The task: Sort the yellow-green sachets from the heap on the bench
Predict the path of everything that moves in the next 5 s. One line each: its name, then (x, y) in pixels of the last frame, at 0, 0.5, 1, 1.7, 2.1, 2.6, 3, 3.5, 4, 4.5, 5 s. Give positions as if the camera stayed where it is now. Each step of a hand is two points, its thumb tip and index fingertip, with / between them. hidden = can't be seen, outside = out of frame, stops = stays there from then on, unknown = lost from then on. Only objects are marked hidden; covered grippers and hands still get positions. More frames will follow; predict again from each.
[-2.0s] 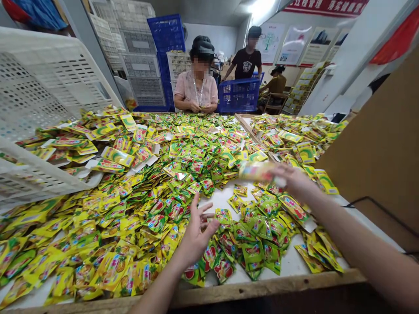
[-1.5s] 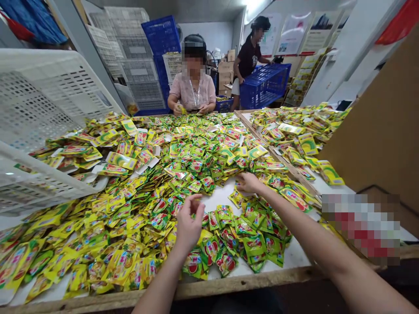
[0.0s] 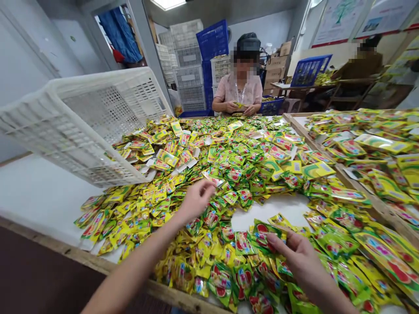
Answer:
bunch of green and yellow sachets: (267, 234) (272, 233) (273, 231) (293, 238) (268, 229) hidden hidden hidden hidden hidden hidden
small yellow printed carton: hidden (193, 149) (207, 169) (257, 236) (252, 239) (254, 225) (245, 225) (330, 188) hidden hidden hidden
green sachet: hidden hidden hidden hidden hidden hidden hidden hidden (297, 182) (295, 186) (279, 220)
yellow sachet: hidden hidden hidden hidden hidden hidden hidden (263, 240) (263, 240) (266, 242) (254, 226)
left hand: (214, 189)/(216, 189) (197, 158)/(195, 154) unknown
right hand: (263, 236)/(255, 231) (270, 231)/(262, 228) (271, 228)/(264, 223) (283, 238)/(281, 222) (266, 229)/(275, 230) (255, 227)/(250, 227) (249, 228)/(248, 231) (333, 188)/(341, 188) (294, 179)/(295, 177) (291, 190)/(291, 181) (274, 216)/(270, 215)

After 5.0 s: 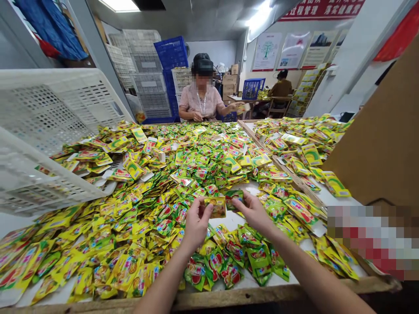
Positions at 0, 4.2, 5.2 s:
bunch of green and yellow sachets: hidden (239, 193) (239, 206)
left hand: (212, 203)/(211, 205) (215, 216)/(212, 202) (226, 235)/(226, 221)

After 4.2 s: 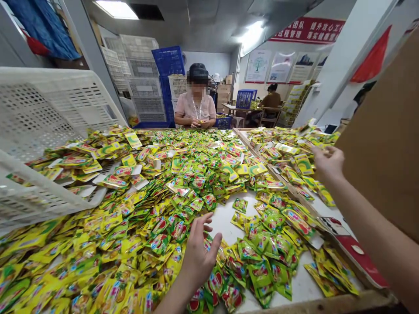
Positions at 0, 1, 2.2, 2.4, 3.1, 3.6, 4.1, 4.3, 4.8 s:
bunch of green and yellow sachets: (240, 205) (239, 218) (224, 233) (223, 233) (232, 222) (254, 213) (236, 227) (232, 226) (222, 225)
small yellow printed carton: hidden hidden hidden hidden (135, 162) (201, 205) (218, 235) (219, 238) (215, 236)
left hand: (216, 231)/(212, 215) (226, 249)/(225, 234) (218, 226)/(212, 228) (217, 227)/(215, 230) (147, 177)/(147, 178) (201, 212)/(194, 197) (221, 240)/(213, 225) (221, 244)/(215, 227) (217, 241)/(211, 224)

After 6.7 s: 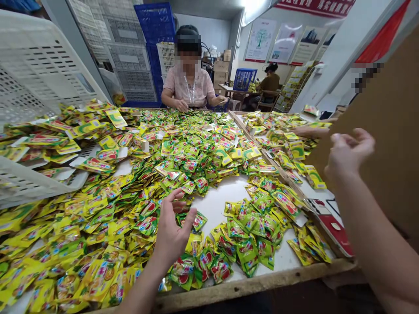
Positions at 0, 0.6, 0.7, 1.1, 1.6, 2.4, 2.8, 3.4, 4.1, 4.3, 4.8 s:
bunch of green and yellow sachets: hidden (251, 180) (253, 175) (258, 183) (238, 207) (266, 192) (282, 192) (252, 208) (237, 202) hidden hidden
small yellow printed carton: hidden hidden hidden hidden hidden (228, 150) (230, 206) (227, 219) (225, 216) (223, 217) (226, 213)
left hand: (192, 206)/(181, 190) (221, 217)/(222, 210) (252, 230)/(246, 214) (234, 204)/(235, 204) (232, 201)/(230, 208) (220, 161)/(221, 151) (239, 218)/(223, 192) (232, 225)/(226, 206) (228, 223)/(220, 204) (225, 225)/(220, 205) (223, 211)/(218, 205)
right hand: (335, 126)/(332, 122) (248, 177)/(250, 176) (247, 177)/(250, 177) (252, 181)/(247, 181) (234, 210)/(227, 205) (267, 191)/(261, 188) (280, 192)/(278, 188) (246, 213)/(243, 206) (236, 199)/(237, 200) (229, 211)/(227, 211) (230, 213)/(231, 204)

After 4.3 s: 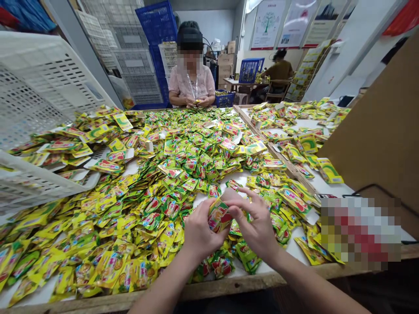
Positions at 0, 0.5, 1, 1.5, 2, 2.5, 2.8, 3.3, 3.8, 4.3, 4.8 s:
bunch of green and yellow sachets: hidden hidden hidden hidden (255, 170) (243, 195) (264, 185) (268, 183) (288, 188) (245, 199) hidden
small yellow printed carton: hidden hidden hidden hidden hidden hidden hidden (230, 141) (233, 197) (228, 211) (225, 216)
left hand: (224, 222)/(218, 202) (221, 208)/(218, 202) (216, 207)/(207, 190) (236, 183)/(239, 179) (232, 191)/(232, 185) (242, 193)/(239, 189) (239, 153)/(238, 156) (237, 151)/(224, 139) (238, 203)/(227, 184) (233, 215)/(226, 195) (234, 221)/(225, 196)
right hand: (226, 208)/(224, 208) (227, 210)/(230, 201) unknown

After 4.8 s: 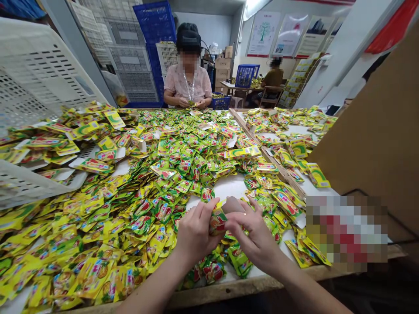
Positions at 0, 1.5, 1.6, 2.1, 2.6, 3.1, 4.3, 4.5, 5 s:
bunch of green and yellow sachets: hidden (249, 187) (248, 183) (247, 184) (241, 196) (279, 177) (238, 200) (233, 209) (226, 205)
small yellow printed carton: hidden hidden hidden (237, 153) (237, 153) (251, 150) (212, 209) (208, 209) (209, 213)
left hand: (227, 225)/(219, 200) (224, 212)/(229, 209) (228, 216)/(232, 210) (225, 213)/(223, 210) (229, 190)/(231, 193) (251, 158)/(250, 147) (218, 213)/(207, 206) (211, 211)/(200, 208) (216, 215)/(202, 209)
right hand: (222, 225)/(218, 228) (247, 170)/(247, 166) (245, 169)/(245, 166) (244, 182)/(244, 185) (246, 186)/(241, 191) (280, 175)/(275, 175) (237, 203)/(233, 198) (227, 209)/(221, 206) (229, 206)/(224, 201)

